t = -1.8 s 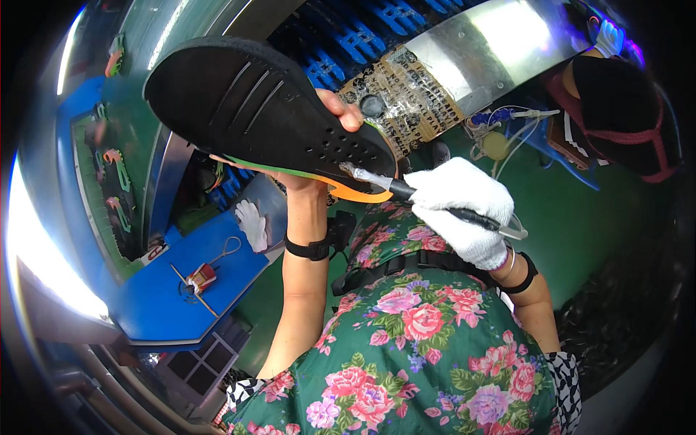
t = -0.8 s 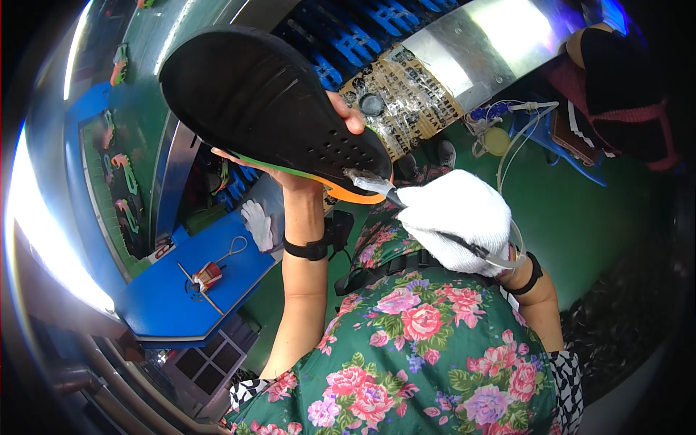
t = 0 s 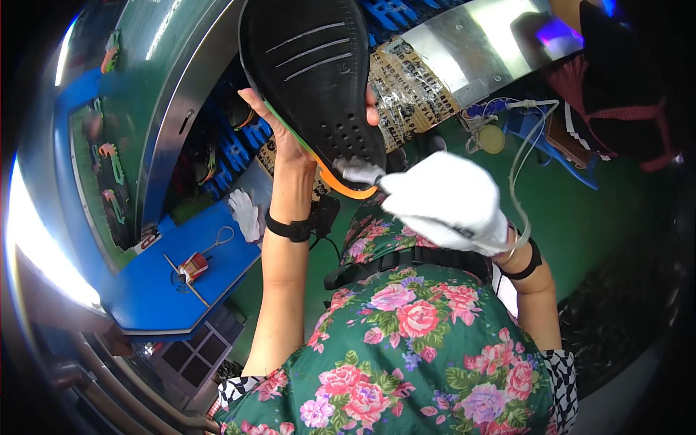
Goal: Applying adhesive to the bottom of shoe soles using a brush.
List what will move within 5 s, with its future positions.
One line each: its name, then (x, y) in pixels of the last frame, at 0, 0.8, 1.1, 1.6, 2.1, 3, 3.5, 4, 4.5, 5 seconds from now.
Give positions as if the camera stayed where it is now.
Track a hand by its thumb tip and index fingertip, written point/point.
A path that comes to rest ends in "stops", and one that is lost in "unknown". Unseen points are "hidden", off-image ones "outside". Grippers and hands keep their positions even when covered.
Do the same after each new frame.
black sole with orange and green rim: (318, 92) (291, 88) (339, 91) (377, 104) (355, 112) (344, 111) (349, 95) (314, 94) (291, 95) (275, 94)
glue brush with feed tube: (389, 183) (395, 177) (389, 210) (377, 189) (376, 179) (363, 135) (314, 125) (314, 119) (315, 169) (326, 169)
left hand: (221, 107)/(346, 47) (216, 113)/(315, 54) (244, 86)/(364, 53) (309, 62)/(397, 84) (287, 78)/(374, 88) (294, 137)/(375, 100) (319, 121)/(382, 95) (306, 113)/(342, 84) (277, 119)/(334, 72) (256, 103)/(305, 47)
right hand: (405, 210)/(393, 202) (410, 191)/(407, 184) (411, 215)/(405, 205) (408, 223)/(389, 215) (399, 185)/(393, 173) (388, 162)/(364, 149) (354, 171)/(320, 137) (350, 176)/(317, 149) (346, 202)/(323, 173) (359, 209)/(330, 195)

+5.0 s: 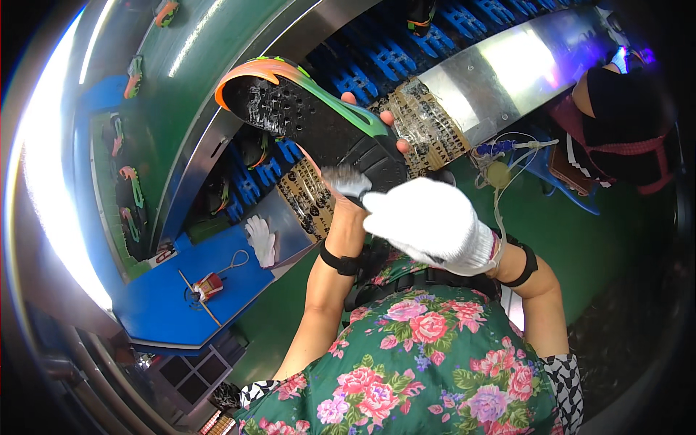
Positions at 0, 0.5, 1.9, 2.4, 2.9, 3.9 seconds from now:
black sole with orange and green rim: (315, 128) (315, 124) (346, 125) (352, 151) (226, 202) (127, 158)
glue brush with feed tube: (368, 198) (385, 188) (379, 229) (368, 147) (444, 162) (405, 177)
left hand: (299, 135)/(347, 90) (277, 146)/(341, 87) (296, 128)/(362, 107) (319, 149)/(359, 129) (215, 237)/(252, 170) (160, 174)/(137, 190)
right hand: (393, 233)/(373, 220) (402, 222)/(391, 212) (393, 236)/(386, 226) (384, 173)/(366, 166) (455, 166)/(446, 148) (411, 178)/(403, 167)

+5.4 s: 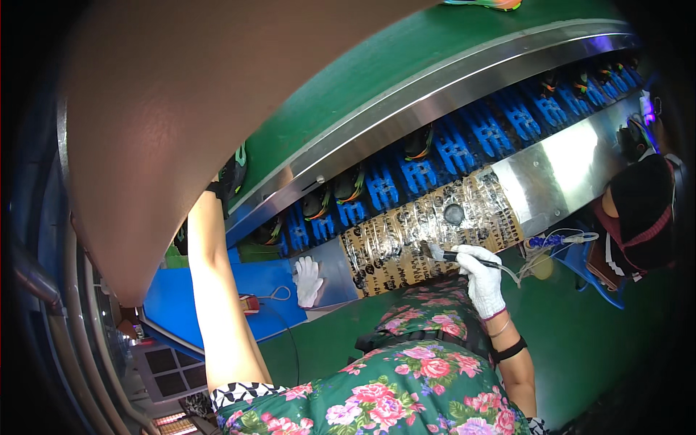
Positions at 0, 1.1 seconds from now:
glue brush with feed tube: (459, 258) (522, 259)
left hand: (233, 124)/(236, 106) (436, 3)/(426, 10)
right hand: (462, 258)/(461, 249) (523, 259)/(523, 251)

